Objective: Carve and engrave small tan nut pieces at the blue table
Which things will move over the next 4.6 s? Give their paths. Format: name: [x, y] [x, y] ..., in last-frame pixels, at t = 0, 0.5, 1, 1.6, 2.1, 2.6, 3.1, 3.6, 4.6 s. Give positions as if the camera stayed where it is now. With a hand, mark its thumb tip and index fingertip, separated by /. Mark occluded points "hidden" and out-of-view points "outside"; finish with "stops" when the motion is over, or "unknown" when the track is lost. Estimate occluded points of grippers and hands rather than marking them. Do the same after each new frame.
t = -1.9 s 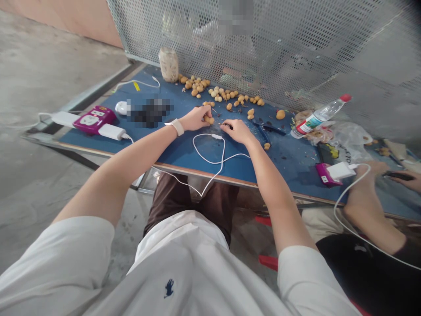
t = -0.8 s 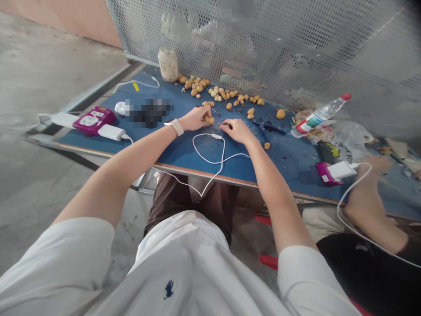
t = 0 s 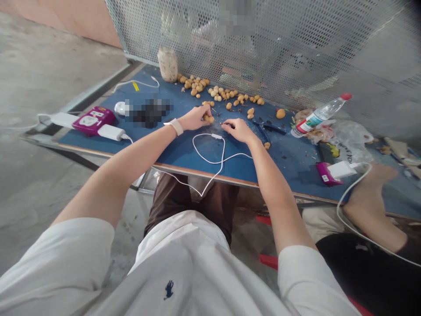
left hand: [208, 124]/[209, 118] [208, 124]/[209, 118] [207, 125]/[210, 119] [207, 125]/[210, 119] [206, 125]/[209, 119] [207, 125]/[210, 119] [206, 125]/[208, 117] [206, 125]/[209, 118] [212, 110]/[211, 117]

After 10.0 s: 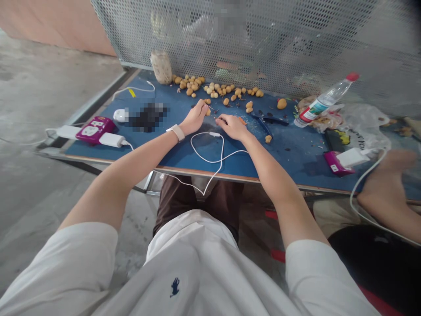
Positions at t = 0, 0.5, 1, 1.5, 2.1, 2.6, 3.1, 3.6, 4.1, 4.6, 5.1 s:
small round tan nut: [208, 112] [208, 112] [209, 114] [209, 114] [208, 115] [208, 113] [208, 109] [208, 111] [208, 108] [200, 103] hidden
dark-handled carving tool: [222, 120] [223, 120] [223, 120] [223, 120] [223, 120] [223, 119] [222, 121] [223, 119] [224, 119] [220, 130] [224, 121]
left hand: [208, 102]/[205, 111] [208, 101]/[204, 110] [209, 102]/[204, 112] [210, 103]/[204, 113] [210, 103]/[204, 114] [212, 104]/[205, 113] [208, 99]/[203, 108] [207, 99]/[205, 110] [206, 97]/[204, 107] [200, 95]/[196, 105] [207, 122]/[210, 119]
right hand: [214, 119]/[214, 124] [214, 118]/[214, 125] [214, 119]/[214, 124] [215, 118]/[215, 124] [215, 118]/[215, 125] [215, 118]/[215, 125] [214, 120]/[214, 125] [215, 119]/[214, 124] [216, 118]/[218, 125] [214, 137]/[216, 136] [216, 121]/[213, 120]

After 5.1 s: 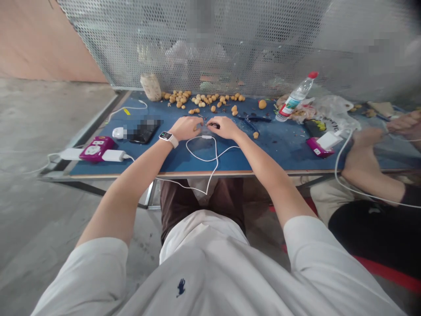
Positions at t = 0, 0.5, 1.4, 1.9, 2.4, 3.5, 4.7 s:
dark-handled carving tool: [215, 126] [215, 126] [224, 121] [216, 124] stops
left hand: [200, 129]/[202, 126] [199, 127]/[200, 130] [185, 121]/[191, 123] [191, 122]/[194, 123] [201, 127]/[201, 130] [200, 124]/[204, 124] [200, 120]/[202, 123]
right hand: [208, 127]/[205, 126] [210, 128]/[206, 127] [218, 126]/[217, 123] [215, 126]/[213, 125] [205, 125]/[205, 126] [212, 126]/[212, 130] [212, 126]/[213, 132]

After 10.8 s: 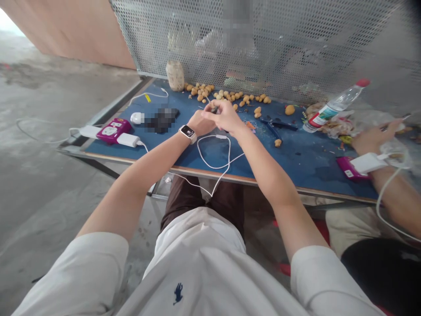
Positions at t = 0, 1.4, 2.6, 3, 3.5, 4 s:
dark-handled carving tool: [215, 110] [232, 122] stops
right hand: [192, 115]/[204, 114] [223, 124]/[223, 124] stops

